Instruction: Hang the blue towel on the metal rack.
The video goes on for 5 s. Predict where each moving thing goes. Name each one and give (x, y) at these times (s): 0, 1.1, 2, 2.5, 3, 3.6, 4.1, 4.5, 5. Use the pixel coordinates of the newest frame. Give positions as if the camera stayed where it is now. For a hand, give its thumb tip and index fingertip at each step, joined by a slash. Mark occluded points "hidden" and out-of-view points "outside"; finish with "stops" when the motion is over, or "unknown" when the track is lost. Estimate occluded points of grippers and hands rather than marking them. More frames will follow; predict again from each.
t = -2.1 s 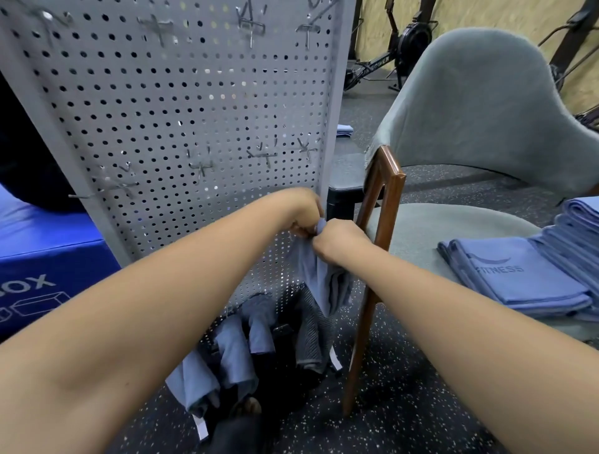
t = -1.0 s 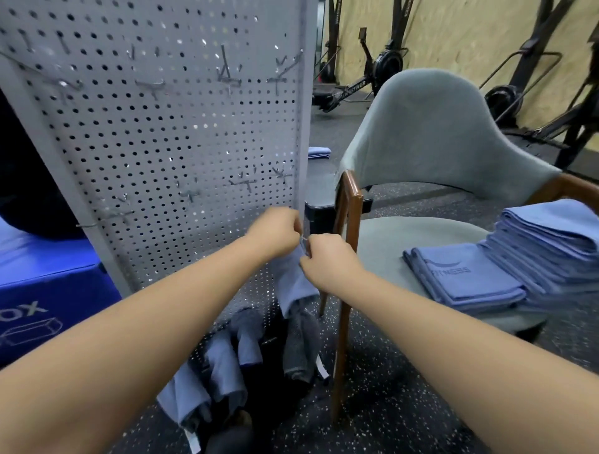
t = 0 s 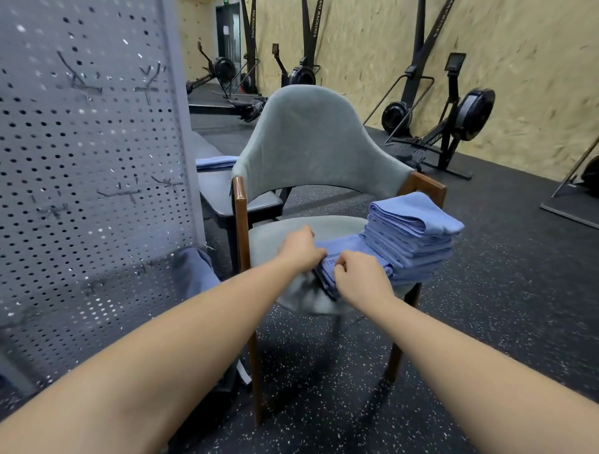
blue towel: (343, 251) (281, 308) (157, 337) (143, 301) (144, 290) (129, 307) (138, 296) stops
blue towel: hidden (347, 261) (347, 261) (347, 261) (347, 261) (347, 261) (347, 261) (347, 261) (334, 259)
left hand: (323, 252)/(311, 239) (265, 257)/(261, 245) (167, 293)/(145, 312) (160, 266)/(162, 266) (135, 264)/(142, 259) (136, 280)/(132, 277) (151, 257)/(144, 262) (249, 240)/(245, 247) (310, 251)/(301, 240)
right hand: (343, 266)/(342, 274) (275, 281)/(291, 278) (184, 305)/(190, 306) (173, 272)/(181, 277) (149, 260)/(158, 267) (141, 278)/(149, 279) (171, 273)/(178, 277) (262, 258)/(272, 269) (344, 267)/(344, 272)

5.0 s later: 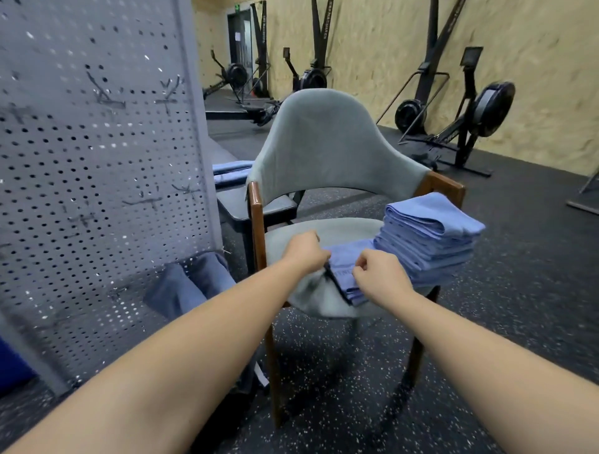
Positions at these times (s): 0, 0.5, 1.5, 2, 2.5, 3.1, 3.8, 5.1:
blue towel: (350, 262) (353, 266) (303, 305) (282, 317) (264, 330) (158, 372) (119, 340) (116, 312)
left hand: (326, 255)/(317, 243) (340, 246)/(337, 242) (295, 269)/(278, 263) (278, 274)/(260, 271) (257, 275)/(244, 281) (149, 316)/(147, 326) (108, 300)/(112, 299) (381, 206)/(370, 214)
right hand: (360, 271)/(360, 276) (361, 249)/(366, 270) (307, 285)/(332, 285) (294, 292)/(320, 294) (270, 299)/(294, 301) (151, 331)/(173, 331) (116, 310)/(115, 310) (421, 201)/(420, 211)

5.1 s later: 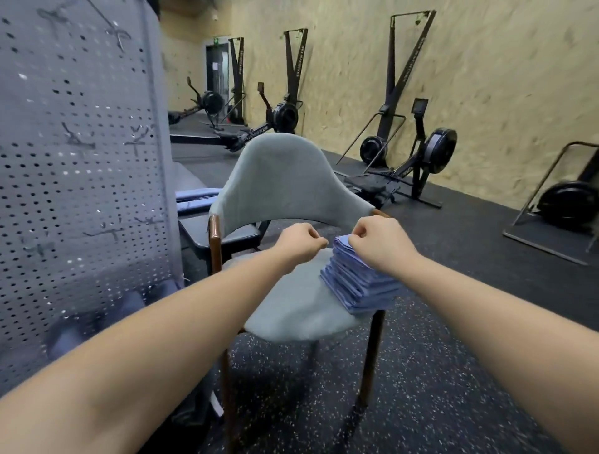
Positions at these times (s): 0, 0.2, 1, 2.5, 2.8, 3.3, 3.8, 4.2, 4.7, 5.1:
blue towel: (346, 245) (363, 245) (350, 247) outside outside outside outside stops
left hand: (326, 240)/(317, 247) (342, 230)/(330, 238) (351, 227)/(347, 224) outside outside outside (2, 345)/(1, 343) (165, 277)/(169, 279) (317, 253)/(314, 257) (349, 253)/(339, 254)
right hand: (355, 238)/(354, 246) (377, 243)/(376, 251) (353, 204)/(354, 235) (11, 395)/(28, 386) (0, 370)/(4, 368) outside (39, 363)/(46, 365) (197, 283)/(194, 288) (337, 266)/(338, 268) (358, 272)/(364, 269)

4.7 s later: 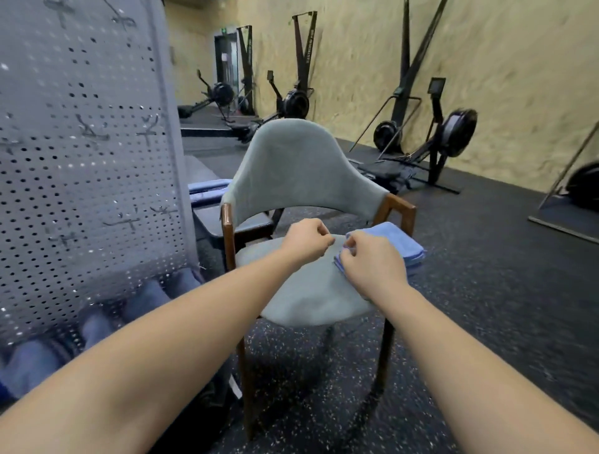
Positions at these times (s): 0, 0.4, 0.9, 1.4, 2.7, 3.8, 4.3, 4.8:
blue towel: (395, 241) (390, 240) (382, 244) (332, 266) (150, 234) (145, 245) stops
blue towel: hidden hidden hidden (375, 248) (375, 248) (375, 248) (375, 248) (358, 247)
left hand: (330, 238)/(327, 243) (363, 239)/(352, 240) (377, 242)/(373, 235) (321, 237)/(321, 228) (160, 195)/(157, 205) (219, 200)/(224, 201) (297, 267)/(301, 270) (295, 280)/(300, 283)
right hand: (351, 251)/(352, 253) (373, 257)/(379, 254) (393, 224)/(384, 248) (339, 256)/(349, 259) (173, 214)/(178, 201) (252, 218)/(251, 223) (362, 249)/(375, 255) (375, 246)/(376, 248)

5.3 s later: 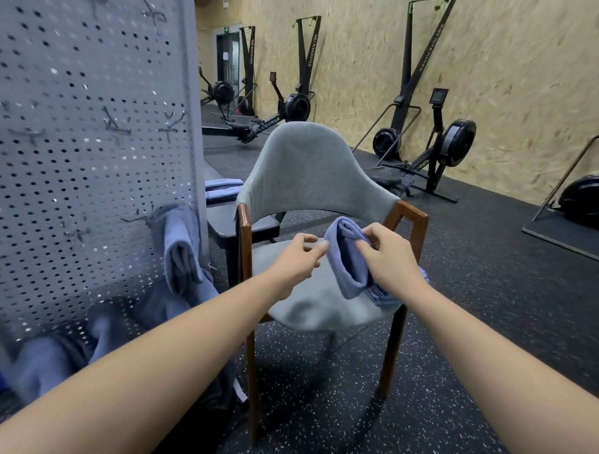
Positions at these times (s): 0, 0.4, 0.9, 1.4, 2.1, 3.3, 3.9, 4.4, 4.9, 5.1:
blue towel: (348, 257) (315, 271) (242, 277) (171, 298) (118, 292) (94, 243) (101, 240) (91, 259) (111, 264) (88, 268)
left hand: (326, 239)/(321, 243) (300, 236)/(297, 259) (260, 238)/(264, 234) (196, 246)/(202, 239) (141, 252)/(143, 252) (108, 202)/(117, 191) (116, 207)/(134, 184) (109, 222)/(125, 219) (111, 219)/(114, 218) (104, 222)/(116, 217)
right hand: (361, 241)/(360, 245) (330, 248)/(330, 253) (272, 248)/(264, 252) (220, 260)/(227, 257) (149, 254)/(169, 257) (114, 205)/(141, 207) (126, 206)/(150, 195) (126, 219)/(135, 215) (132, 231)/(134, 226) (118, 237)/(133, 243)

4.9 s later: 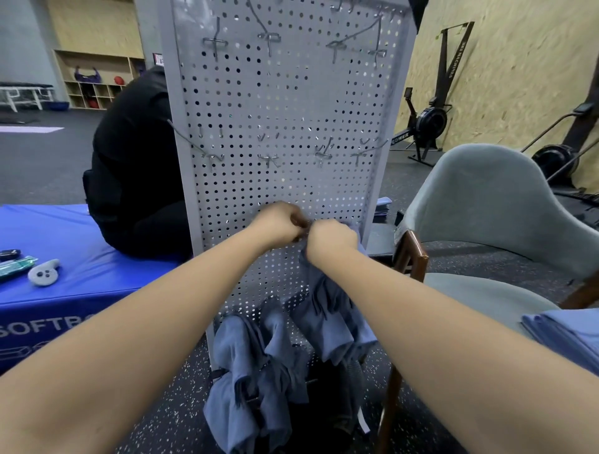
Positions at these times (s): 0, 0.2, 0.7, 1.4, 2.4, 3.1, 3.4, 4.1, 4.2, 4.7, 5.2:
blue towel: (318, 276) (313, 280) (330, 247) stops
blue towel: (569, 332) (569, 332) (569, 332) (570, 327) (455, 318) (383, 318) (338, 312) (265, 298) (263, 289) (268, 289) (271, 294)
left hand: (301, 231)/(304, 231) (298, 234)/(309, 231) (354, 237)/(364, 234) (471, 354)/(473, 360) (485, 290)/(464, 297) (405, 271)/(399, 268) (334, 256)/(325, 267) (277, 249)/(278, 253) (274, 241)/(278, 239) (253, 242)/(252, 245) (305, 232)/(309, 232)
right hand: (316, 244)/(315, 239) (310, 249)/(322, 257) (414, 261)/(417, 268) (579, 354)/outside (515, 324)/(517, 329) (419, 299)/(430, 304) (352, 276)/(380, 289) (276, 262)/(297, 269) (273, 251)/(290, 256) (266, 251)/(267, 248) (340, 253)/(338, 251)

